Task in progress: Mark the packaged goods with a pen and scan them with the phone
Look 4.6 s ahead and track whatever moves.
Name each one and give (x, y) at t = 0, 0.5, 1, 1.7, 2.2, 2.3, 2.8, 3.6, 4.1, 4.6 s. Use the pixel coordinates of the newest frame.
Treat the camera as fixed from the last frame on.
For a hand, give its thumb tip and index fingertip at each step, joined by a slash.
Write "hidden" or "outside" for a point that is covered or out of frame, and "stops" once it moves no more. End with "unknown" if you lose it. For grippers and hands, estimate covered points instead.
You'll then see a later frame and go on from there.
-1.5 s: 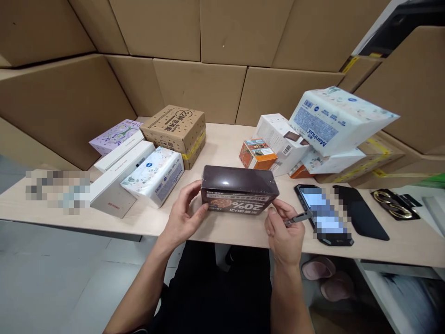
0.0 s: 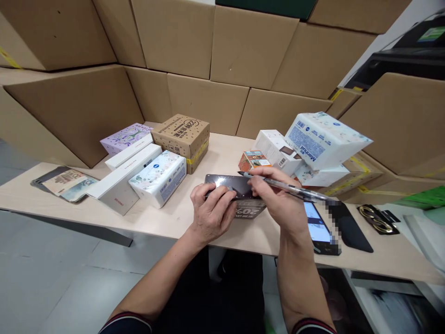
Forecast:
pen: (285, 187) (282, 181) (281, 181) (275, 217) (264, 213) stops
rugged black scanner phone: (318, 226) (318, 226) (318, 226) (318, 226) (316, 223) (316, 223) (312, 221) (308, 234) (344, 242) (269, 215)
left hand: (232, 203)/(236, 193) (231, 204)/(237, 195) (232, 203)/(236, 195) (231, 202)/(235, 193) (226, 208)/(236, 201) (227, 216)/(239, 214) (235, 240)/(250, 240) (238, 240)/(251, 236) (238, 237)/(256, 232) (242, 235)/(248, 212)
right hand: (257, 176)/(250, 175) (249, 178)/(249, 189) (248, 179)/(249, 191) (282, 214)/(273, 198) (298, 228)/(331, 217) (299, 232)/(338, 224) (301, 229)/(332, 221) (299, 241)/(326, 232) (324, 255)/(372, 253) (257, 234)/(293, 219)

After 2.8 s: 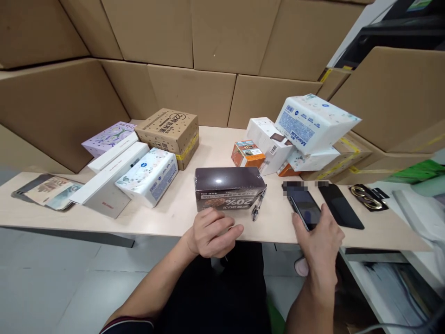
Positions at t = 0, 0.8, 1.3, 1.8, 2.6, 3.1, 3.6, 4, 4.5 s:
rugged black scanner phone: (305, 206) (301, 219) (333, 223) (258, 204) (250, 204) (252, 206) (254, 205) (304, 207) (311, 214)
left hand: (229, 233)/(243, 231) (232, 232)/(245, 226) (232, 229)/(248, 223) (236, 227)/(238, 204) (235, 221)/(227, 190) (236, 221)/(228, 189) (235, 224)/(225, 193) (204, 217)/(189, 206) (205, 196)/(205, 173)
right hand: (295, 214)/(324, 204) (293, 227)/(319, 215) (316, 238)/(361, 231) (250, 225)/(283, 206) (242, 223)/(275, 203) (243, 223)/(277, 202) (243, 222)/(280, 204) (283, 223)/(328, 214) (301, 220)/(329, 215)

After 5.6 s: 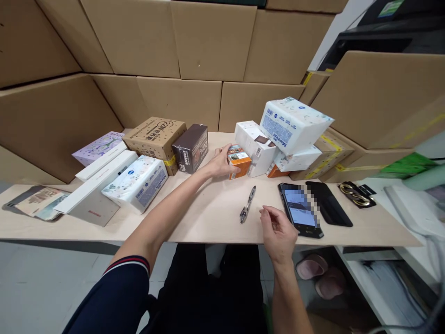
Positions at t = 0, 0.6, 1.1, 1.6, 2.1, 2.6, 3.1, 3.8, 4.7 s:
small orange box: (238, 161) (208, 198) (206, 186) (202, 189) (203, 193) (199, 197) (193, 193) stops
left hand: (239, 173)/(231, 144) (212, 223)/(194, 183) (211, 222)/(202, 189) (209, 214)/(197, 188) (208, 223)/(204, 207) (220, 222)/(199, 196) (201, 210)/(182, 189) (195, 207)/(185, 186) (207, 215)/(205, 202)
right hand: (264, 213)/(263, 209) (233, 211)/(237, 199) (227, 212)/(230, 196) (221, 215)/(227, 192) (223, 219)/(227, 213) (224, 222)/(225, 212) (229, 215)/(234, 191) (230, 216)/(233, 193) (252, 210)/(243, 205)

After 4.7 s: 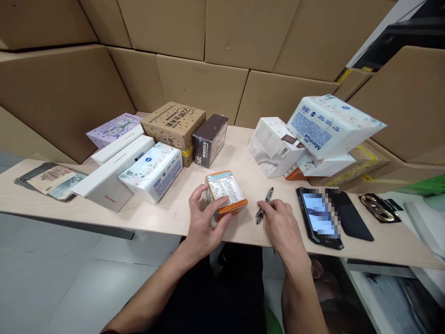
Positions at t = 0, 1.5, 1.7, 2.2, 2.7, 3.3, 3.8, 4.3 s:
pen: (264, 206) (263, 194) (263, 194) (263, 193) (281, 205) (261, 206) stops
rugged black scanner phone: (320, 217) (320, 217) (320, 217) (320, 217) (320, 217) (320, 217) (316, 212) (285, 202)
left hand: (225, 213)/(226, 199) (225, 213)/(234, 202) (225, 213)/(234, 201) (225, 213)/(234, 201) (225, 212)/(234, 201) (223, 212)/(236, 198) stops
right hand: (268, 211)/(258, 205) (245, 188)/(244, 192) (244, 188)/(243, 192) (244, 187)/(242, 193) (265, 191)/(262, 185) (282, 208)/(286, 193) (301, 220)/(329, 215) (273, 215)/(303, 199)

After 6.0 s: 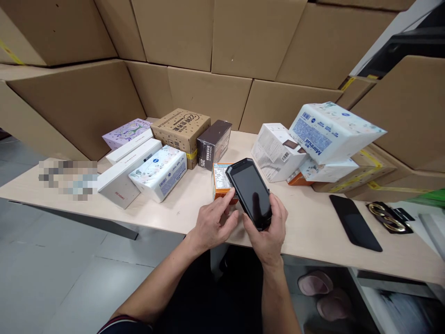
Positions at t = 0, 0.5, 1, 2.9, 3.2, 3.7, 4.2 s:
rugged black scanner phone: (250, 194) (248, 197) (257, 196) (314, 221) stops
white and blue tissue pack: (334, 133) (334, 133) (334, 133) (330, 133) (311, 140) (224, 188) (226, 186)
left hand: (236, 212)/(237, 188) (234, 212)/(232, 186) (224, 208)/(225, 189) (221, 203)/(216, 179) (203, 200)/(195, 182) (191, 188)/(196, 176) (194, 192)/(200, 185)
right hand: (244, 213)/(272, 194) (241, 214)/(270, 196) (248, 213)/(280, 198) (319, 150)/(371, 119) (306, 183)/(361, 143) (262, 185)/(255, 174) (251, 195)/(251, 186)

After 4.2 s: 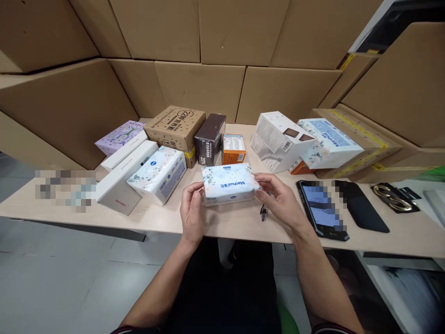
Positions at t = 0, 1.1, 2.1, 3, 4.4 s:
pen: (265, 207) (266, 201) (274, 174) (273, 175) (261, 202)
left hand: (196, 192)/(201, 184) (209, 203)/(208, 185) (236, 206)/(235, 189) (236, 207)/(234, 189) (238, 227)/(248, 219)
right hand: (255, 190)/(254, 180) (274, 195)/(263, 191) (252, 173)/(248, 179) (250, 174)/(246, 179) (301, 216)/(332, 207)

